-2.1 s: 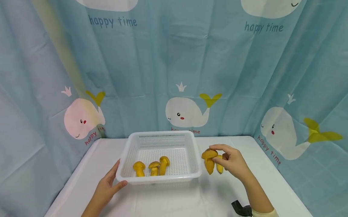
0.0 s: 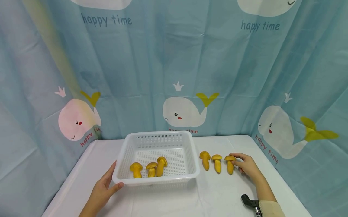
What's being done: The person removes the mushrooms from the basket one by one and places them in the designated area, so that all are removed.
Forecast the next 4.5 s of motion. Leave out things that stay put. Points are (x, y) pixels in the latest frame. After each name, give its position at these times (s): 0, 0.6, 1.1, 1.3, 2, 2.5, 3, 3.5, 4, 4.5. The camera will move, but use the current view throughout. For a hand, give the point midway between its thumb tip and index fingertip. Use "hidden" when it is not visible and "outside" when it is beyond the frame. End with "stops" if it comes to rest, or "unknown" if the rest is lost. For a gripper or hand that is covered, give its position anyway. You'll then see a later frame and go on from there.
right hand: (229, 159) (228, 159) (229, 158) (229, 157) (221, 148) (199, 134) (175, 132) (160, 140) (154, 149) (154, 153)

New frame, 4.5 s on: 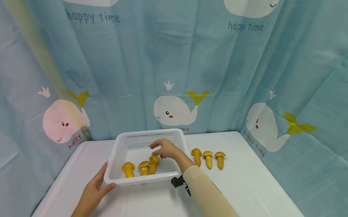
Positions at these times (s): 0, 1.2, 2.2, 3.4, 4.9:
yellow mushroom: (153, 165) (154, 163) (157, 152) (190, 168) (203, 173)
right hand: (146, 152) (151, 159) (154, 146) (189, 161) (200, 167)

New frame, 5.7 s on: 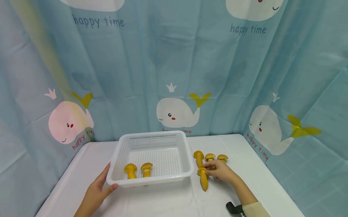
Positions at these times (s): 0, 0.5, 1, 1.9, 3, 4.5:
right hand: (200, 171) (201, 169) (196, 160) (163, 156) (139, 161) (143, 168)

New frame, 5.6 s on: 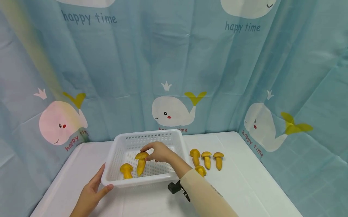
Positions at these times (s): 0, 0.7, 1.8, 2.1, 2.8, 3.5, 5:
yellow mushroom: (141, 163) (152, 158) (184, 160) (193, 162) (205, 166) (211, 171) (211, 176)
right hand: (138, 158) (150, 153) (185, 155) (193, 157) (205, 161) (211, 167) (210, 172)

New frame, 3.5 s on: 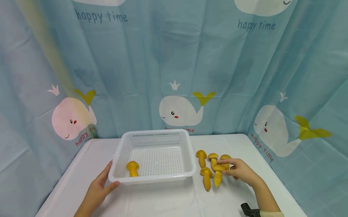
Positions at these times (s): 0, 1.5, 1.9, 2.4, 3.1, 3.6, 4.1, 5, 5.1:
right hand: (217, 169) (217, 174) (216, 170) (210, 163) (191, 152) (177, 151) (164, 153) (148, 158) (147, 158)

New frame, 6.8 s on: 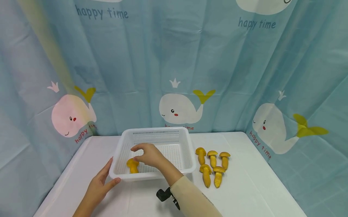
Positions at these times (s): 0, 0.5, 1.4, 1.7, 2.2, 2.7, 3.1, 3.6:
right hand: (127, 156) (121, 154) (123, 152) (124, 154) (126, 157) (127, 160) (128, 161) (128, 163)

